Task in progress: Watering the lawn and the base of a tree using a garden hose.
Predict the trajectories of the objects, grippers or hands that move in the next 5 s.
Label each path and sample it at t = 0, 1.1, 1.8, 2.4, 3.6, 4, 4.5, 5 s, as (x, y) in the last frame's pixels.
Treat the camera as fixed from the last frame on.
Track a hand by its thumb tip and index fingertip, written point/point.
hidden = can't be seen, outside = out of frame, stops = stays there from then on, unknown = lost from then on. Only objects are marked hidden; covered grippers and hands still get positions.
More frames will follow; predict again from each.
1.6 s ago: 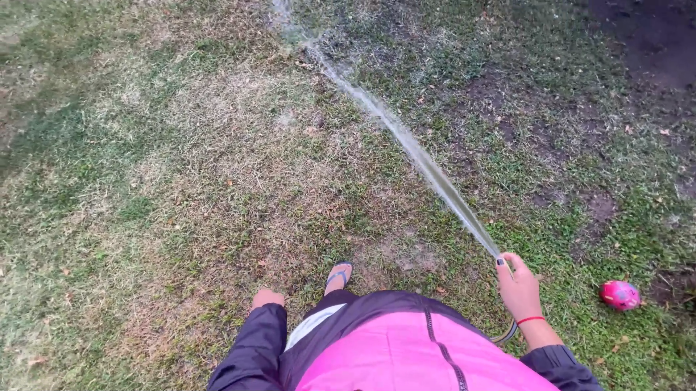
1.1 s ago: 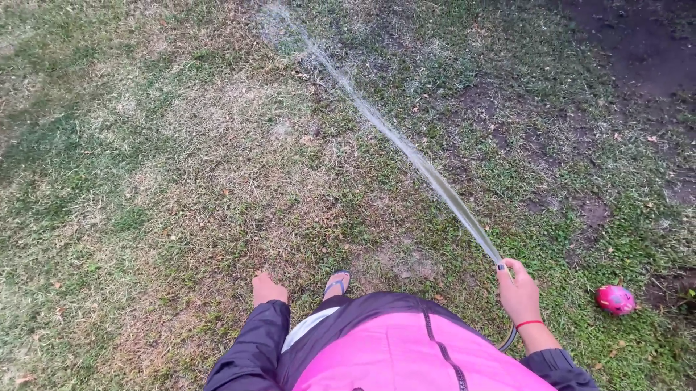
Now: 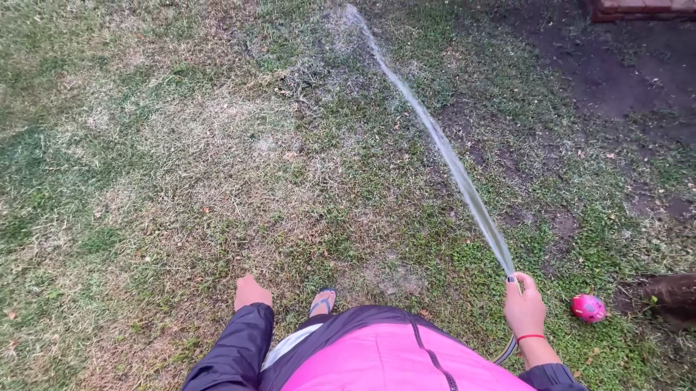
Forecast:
gray garden hose: (509, 350) (498, 366) (495, 360) (491, 362) (485, 359) (482, 360) (482, 360) (481, 318)
left hand: (257, 293)/(253, 281) (264, 304)/(251, 293) (250, 318)/(249, 305) stops
right hand: (511, 280)/(507, 276) (483, 305)/(480, 305) (479, 301)/(473, 299) (466, 306)/(466, 304) (458, 305)/(457, 301) (456, 304)/(455, 301) (468, 302)/(469, 301) (482, 320)/(478, 321)

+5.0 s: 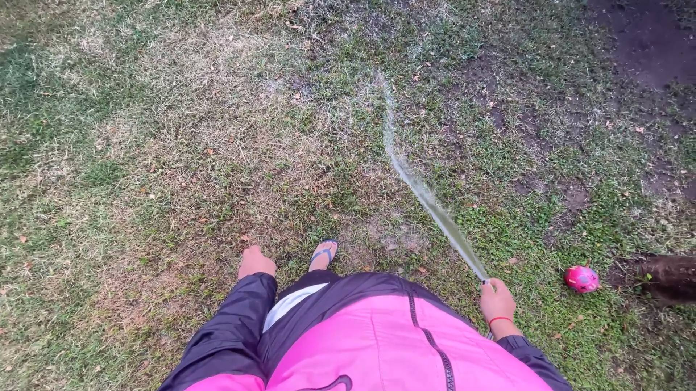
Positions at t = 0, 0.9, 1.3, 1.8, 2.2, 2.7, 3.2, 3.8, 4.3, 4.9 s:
gray garden hose: (485, 282) (493, 342) (490, 343) (489, 342) (490, 342) (490, 329) (486, 315) (488, 319) (486, 322) (498, 350)
left hand: (260, 262)/(259, 250) (265, 261)/(265, 249) (265, 258)/(266, 246) (268, 253)/(267, 243) (268, 253)/(269, 240) (267, 258)/(266, 244) (260, 261)/(258, 250) (260, 263)/(257, 253) (260, 262)/(258, 253) (279, 243)/(277, 233)
right hand: (486, 285)/(482, 285) (502, 291)/(501, 290) (510, 298)/(513, 293) (510, 294)/(508, 291) (504, 289)/(501, 284) (498, 268)/(492, 266) (492, 249)/(486, 247) (475, 252)/(472, 249) (467, 260)/(464, 254) (503, 291)/(502, 292)

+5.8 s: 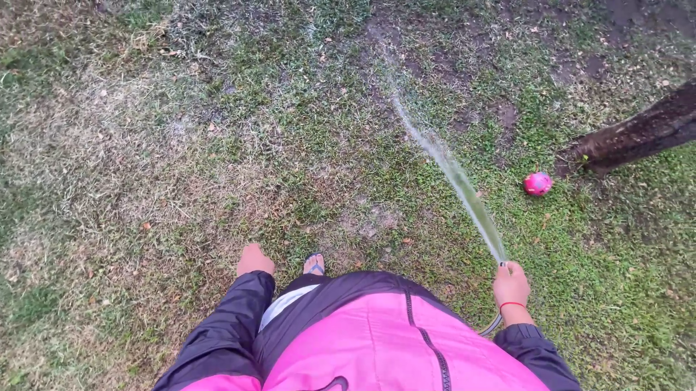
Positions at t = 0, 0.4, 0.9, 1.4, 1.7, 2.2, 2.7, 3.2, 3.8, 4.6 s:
gray garden hose: (494, 325) (472, 332) (454, 338) (462, 349) (477, 366) (490, 390) (498, 380) (505, 379) (508, 380) (501, 362)
left hand: (261, 258)/(256, 249) (250, 237)/(251, 227) (248, 231)/(249, 222) (251, 234)/(251, 225) (266, 239)/(266, 229) (283, 257)/(281, 247) (281, 280)/(276, 270) (285, 300)/(274, 287) (284, 292)/(285, 282) (278, 266)/(277, 256)
right hand: (502, 266)/(503, 265) (486, 270)/(487, 269) (477, 276)/(481, 276) (485, 290)/(490, 290) (495, 309)/(496, 308) (497, 330)/(495, 327) (507, 325)/(508, 320) (515, 323)/(513, 321) (519, 320)/(517, 314) (528, 304)/(521, 295)

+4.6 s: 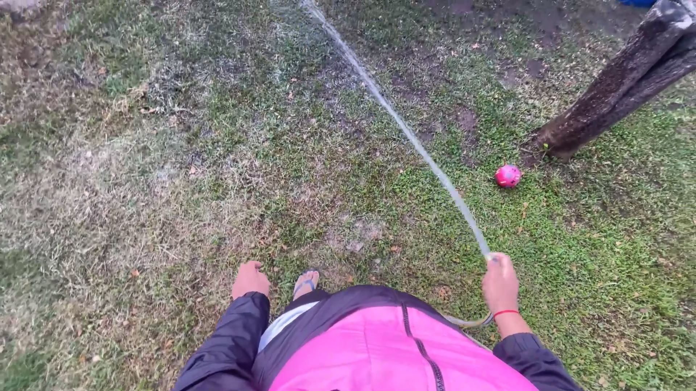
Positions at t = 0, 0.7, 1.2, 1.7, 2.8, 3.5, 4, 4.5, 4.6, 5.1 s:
gray garden hose: (478, 323) (495, 308) (492, 324) (482, 337) (477, 344) (470, 357) (468, 363) (463, 367) (461, 365) (454, 369)
left hand: (260, 274)/(259, 266) (264, 246)/(269, 240) (269, 230)/(274, 226) (271, 228)/(276, 225) (274, 230)/(279, 226) (289, 221)/(294, 219) (300, 217)/(305, 216) stops
right hand: (490, 261)/(485, 256) (543, 245)/(539, 243) (546, 267)/(539, 266) (536, 282)/(530, 283) (548, 301)/(542, 300) (554, 331)/(547, 329) (561, 354)/(553, 353) (557, 363)/(552, 361) (557, 367)/(550, 363) (535, 357)/(523, 356)

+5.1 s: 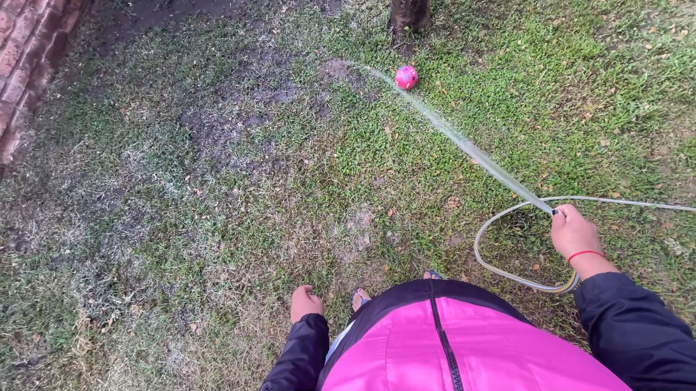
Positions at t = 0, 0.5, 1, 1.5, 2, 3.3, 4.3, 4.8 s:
right hand: (561, 215)/(553, 221) (564, 217)/(555, 221) (582, 226)/(574, 230) (589, 227)/(580, 231) (583, 219)/(574, 223) (578, 217)/(569, 218) (593, 224)/(584, 227) (603, 225)/(594, 227)

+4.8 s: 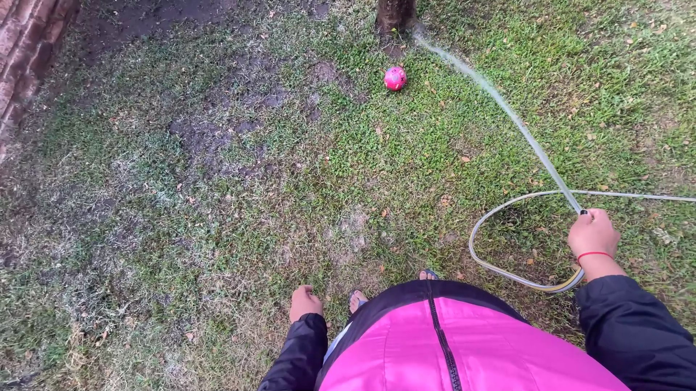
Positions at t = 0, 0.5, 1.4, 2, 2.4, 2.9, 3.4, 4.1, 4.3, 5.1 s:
gray garden hose: (514, 278) (514, 277) (510, 288) (509, 291) (509, 302) (503, 292) (494, 284) (473, 269) (464, 263) (462, 269)
left hand: (312, 297)/(313, 290) (312, 296)/(312, 290) (315, 296)/(316, 290) (315, 298)/(315, 292) (315, 310)/(315, 303) (316, 328)/(317, 320) (316, 342)/(317, 332) (314, 361)/(313, 353) (314, 367)/(311, 358) (289, 336)/(290, 329)
right hand: (590, 216)/(582, 218) (600, 220)/(592, 217) (594, 240)/(585, 242) (590, 248)/(584, 253) (560, 253)/(556, 259) (532, 229)/(533, 239) (494, 224)/(496, 232) (456, 211)/(456, 214) (440, 210)/(442, 211) (476, 214)/(479, 217)

